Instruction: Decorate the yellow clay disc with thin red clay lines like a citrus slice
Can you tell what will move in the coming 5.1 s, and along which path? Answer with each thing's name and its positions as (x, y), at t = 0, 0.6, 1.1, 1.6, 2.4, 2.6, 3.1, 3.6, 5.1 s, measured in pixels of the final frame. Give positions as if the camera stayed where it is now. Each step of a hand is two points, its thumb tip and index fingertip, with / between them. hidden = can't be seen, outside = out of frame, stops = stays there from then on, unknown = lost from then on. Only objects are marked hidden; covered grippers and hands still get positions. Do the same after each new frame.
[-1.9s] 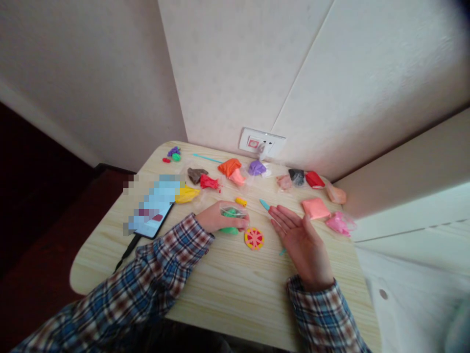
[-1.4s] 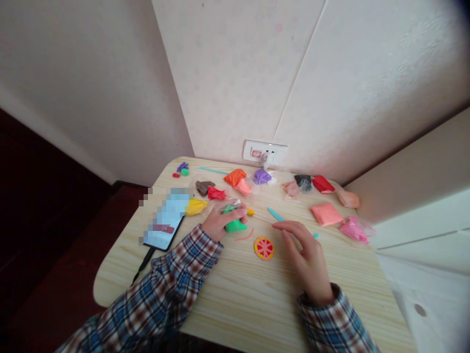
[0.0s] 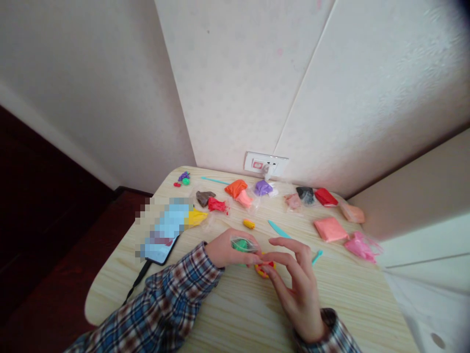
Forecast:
green clay in clear plastic bag: (243, 247) (242, 248) (240, 248) (239, 243) (238, 239) (238, 240) (238, 239) (238, 241) (241, 245)
left hand: (267, 266)/(258, 260) (267, 264)/(257, 260) (265, 263)/(256, 259) (261, 256)/(253, 253) (259, 250)/(251, 248) (261, 251)/(252, 248) (259, 249)/(252, 247) (260, 251)/(253, 249) (264, 260)/(259, 253)
right hand: (266, 264)/(263, 259) (267, 266)/(266, 269) (275, 262)/(271, 263) (300, 246)/(290, 244) (289, 251)/(284, 257) (276, 260)/(276, 263) (274, 271)/(268, 270) (276, 268)/(270, 268) (266, 260)/(262, 258)

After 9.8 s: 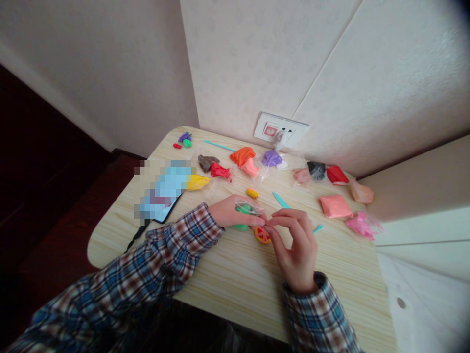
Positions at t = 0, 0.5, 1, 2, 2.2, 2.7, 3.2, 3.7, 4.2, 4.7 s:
left hand: (266, 226)/(265, 224) (268, 230)/(263, 226) (267, 230)/(262, 227) (264, 221)/(259, 219) (264, 220)/(259, 219) (265, 220)/(258, 218) (267, 222)/(260, 220) stops
right hand: (269, 226)/(268, 226) (265, 227)/(268, 228) (265, 228)/(266, 229) (303, 217)/(295, 221) (306, 218)/(298, 229) (275, 226)/(276, 228) (262, 231)/(254, 229) (262, 229)/(258, 229) stops

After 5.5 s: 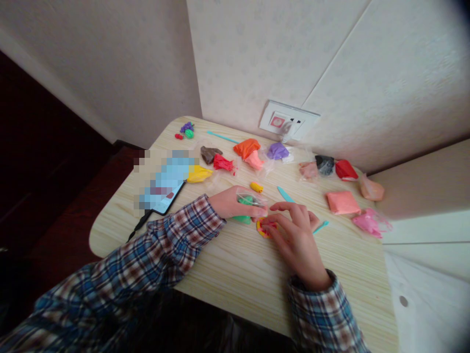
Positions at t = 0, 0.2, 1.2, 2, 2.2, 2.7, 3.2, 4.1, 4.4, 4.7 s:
right hand: (268, 223)/(263, 225) (268, 223)/(262, 225) (279, 219)/(276, 218) (291, 216)/(290, 217) (290, 214)/(293, 216) (283, 215)/(279, 219) (273, 222)/(267, 219) (270, 226)/(269, 225) (268, 227)/(268, 227) (283, 218)/(281, 218)

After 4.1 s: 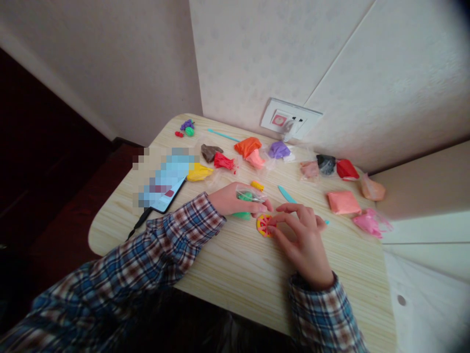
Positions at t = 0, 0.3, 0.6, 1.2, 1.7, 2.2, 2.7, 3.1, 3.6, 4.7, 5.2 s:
green clay in clear plastic bag: (246, 201) (246, 201) (246, 201) (246, 202) (248, 199) (259, 199) (257, 206) (258, 211) (259, 212) (257, 207) (247, 183)
left hand: (267, 212)/(270, 212) (268, 212)/(270, 214) (267, 212)/(269, 214) (270, 216)/(267, 214) (275, 226)/(258, 214) (270, 214)/(283, 192) (270, 218)/(275, 205) (271, 222)/(275, 208) (271, 223)/(276, 208) (267, 217)/(274, 203) (261, 193)/(261, 176)
right hand: (270, 226)/(270, 224) (268, 227)/(268, 226) (284, 218)/(282, 217) (307, 214)/(301, 214) (310, 213)/(303, 211) (306, 214)/(300, 211) (287, 221)/(284, 217) (280, 218)/(280, 213) (279, 218)/(278, 217) (335, 209)/(318, 201) (289, 216)/(282, 213)

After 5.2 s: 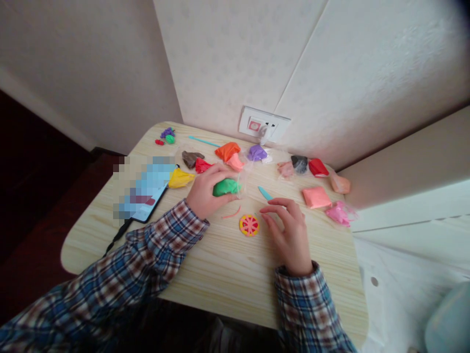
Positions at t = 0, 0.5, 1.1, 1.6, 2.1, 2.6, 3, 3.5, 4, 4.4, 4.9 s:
right hand: (268, 215)/(263, 213) (258, 214)/(255, 214) (291, 205)/(291, 210) (285, 210)/(289, 205) (269, 214)/(272, 209) (255, 222)/(253, 216) (258, 220)/(252, 216) (258, 223)/(250, 224) (258, 223)/(250, 226) (258, 223)/(249, 225) (272, 214)/(265, 212)

